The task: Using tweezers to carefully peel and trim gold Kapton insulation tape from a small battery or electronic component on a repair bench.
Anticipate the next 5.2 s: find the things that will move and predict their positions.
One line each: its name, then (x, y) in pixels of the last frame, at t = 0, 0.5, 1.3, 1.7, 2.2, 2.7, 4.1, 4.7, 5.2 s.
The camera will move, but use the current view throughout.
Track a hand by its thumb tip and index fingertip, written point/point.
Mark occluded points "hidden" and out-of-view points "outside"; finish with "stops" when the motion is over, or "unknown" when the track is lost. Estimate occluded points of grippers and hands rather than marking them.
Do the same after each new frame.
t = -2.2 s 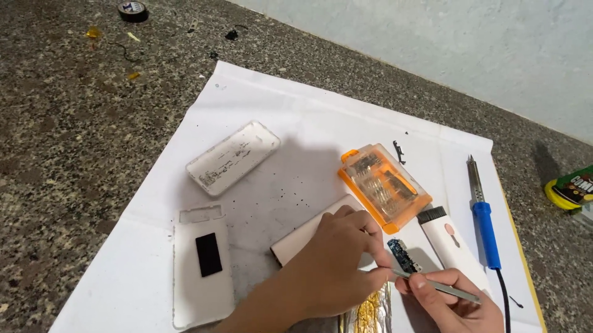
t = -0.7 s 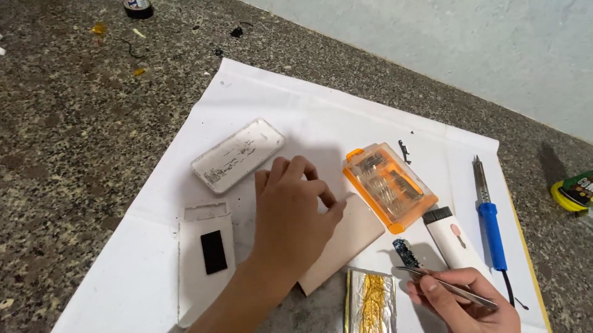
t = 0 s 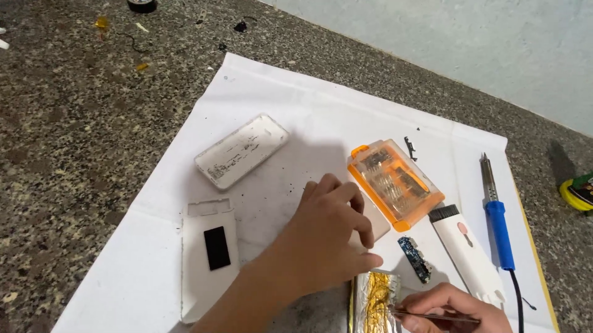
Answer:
metal tweezers: (434, 316) (434, 317) (430, 315) (427, 315) (432, 306) stops
left hand: (376, 264)/(364, 256) (366, 260)/(355, 270) (370, 265)/(365, 269) (366, 263)/(364, 270) stops
right hand: (401, 323)/(405, 312) (399, 326)/(401, 312) (392, 315)/(392, 308) (390, 311)/(387, 307) (394, 297)/(399, 297) (394, 297)/(396, 296) (394, 300)/(396, 299) (395, 294)/(401, 296) (398, 292)/(404, 298)

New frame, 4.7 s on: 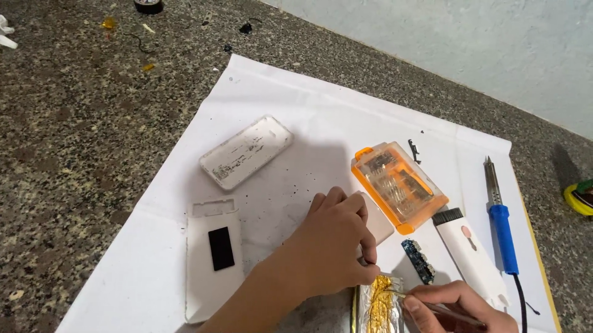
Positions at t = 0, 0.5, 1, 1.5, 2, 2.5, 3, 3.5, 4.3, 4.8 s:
metal tweezers: (435, 307) (440, 308) (438, 308) (439, 310) (434, 319) (425, 326) (425, 328) (424, 328) (409, 327) (402, 328)
right hand: (399, 296)/(405, 298) (403, 294)/(408, 301) (401, 298)/(407, 300) (400, 293)/(406, 297) (393, 311)/(398, 311) (393, 330)/(401, 330) (395, 329)/(395, 324) (396, 332)/(397, 327) outside outside

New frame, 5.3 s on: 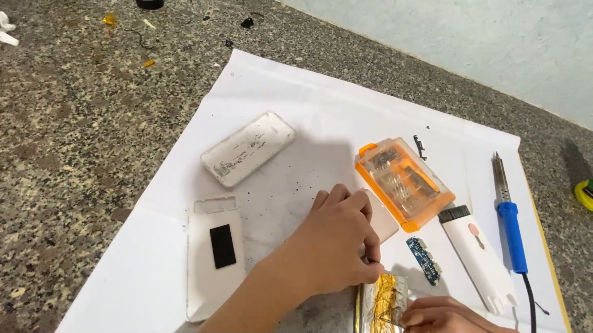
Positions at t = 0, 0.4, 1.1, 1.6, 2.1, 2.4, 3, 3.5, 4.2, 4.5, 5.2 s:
metal tweezers: (401, 327) (402, 324) (405, 328) (404, 327) (402, 326) (405, 328) (407, 327) (403, 325) (447, 317) (460, 312) (470, 317)
left hand: (378, 267)/(366, 272) (377, 265)/(364, 272) (378, 266)/(366, 273) (379, 267)/(365, 272) (377, 266)/(365, 272) (377, 266)/(366, 272) (376, 266)/(366, 271) (376, 267)/(366, 272) (387, 257)/(376, 268) (401, 294)/(414, 296) (396, 284)/(393, 289)
right hand: outside/(401, 332) outside/(405, 329) outside unknown

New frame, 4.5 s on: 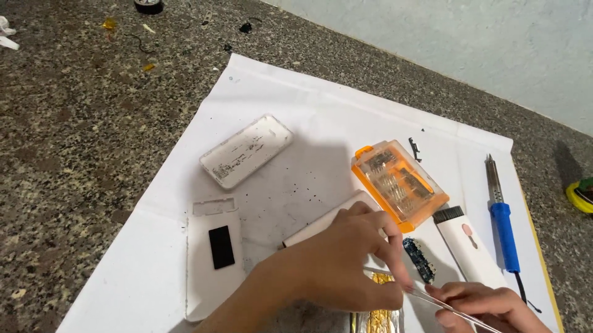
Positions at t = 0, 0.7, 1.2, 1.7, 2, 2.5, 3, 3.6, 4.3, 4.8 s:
metal tweezers: (454, 311) (463, 315) (426, 327) (424, 327) (425, 328) (422, 329) (422, 328) (425, 328) (426, 328) (419, 327)
left hand: (395, 293)/(408, 294) (390, 283)/(388, 287) (329, 192)/(322, 198) (373, 239)/(377, 216) (384, 253)/(387, 238) (383, 254)/(387, 244) (381, 254)/(384, 245) (381, 257)/(383, 247) (383, 260)/(383, 250) (390, 274)/(396, 276)
right hand: (442, 327)/(442, 307) outside/(459, 314) outside/(404, 331) outside outside outside (401, 332)/outside (393, 331)/(402, 332) (394, 331)/(399, 332) outside/(416, 332)

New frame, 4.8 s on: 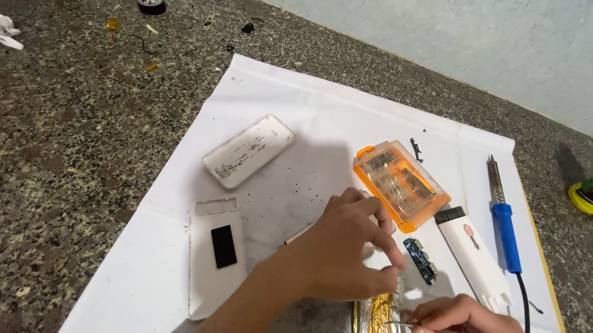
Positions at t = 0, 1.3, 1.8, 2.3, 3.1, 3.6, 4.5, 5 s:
metal tweezers: (422, 327) (496, 304) (475, 314) (473, 309) (493, 318) (481, 315) (452, 316) (452, 321)
left hand: (393, 274)/(398, 276) (408, 274)/(405, 279) (398, 240)/(393, 248) (416, 287)/(416, 289) (448, 306)/(449, 295) (400, 229)/(395, 228) (321, 173)/(313, 186) (337, 185)/(322, 187)
right hand: outside/(418, 332) (463, 288)/(467, 293) (443, 312)/(451, 304) (454, 318)/(463, 307) (507, 332)/(501, 314) (461, 316)/(468, 317) (416, 315)/(423, 308) (416, 319)/(425, 314)

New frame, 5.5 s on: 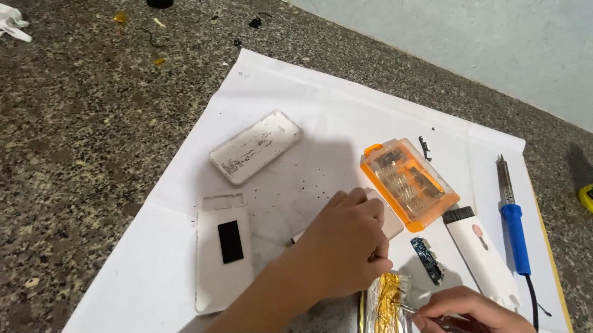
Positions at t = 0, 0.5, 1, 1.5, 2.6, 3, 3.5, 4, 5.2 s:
metal tweezers: (440, 323) (444, 308) (440, 317) (441, 317) (435, 306) (432, 299) (432, 298) (432, 300) (433, 290)
left hand: (387, 263)/(371, 272) (382, 273)/(367, 273) stops
right hand: (410, 325)/(411, 318) (411, 312)/(411, 302) outside/(405, 318) outside/(404, 322) (431, 302)/(406, 308) (405, 309)/(415, 296) (401, 306)/(412, 297) (402, 310)/(413, 300) (400, 297)/(414, 291)

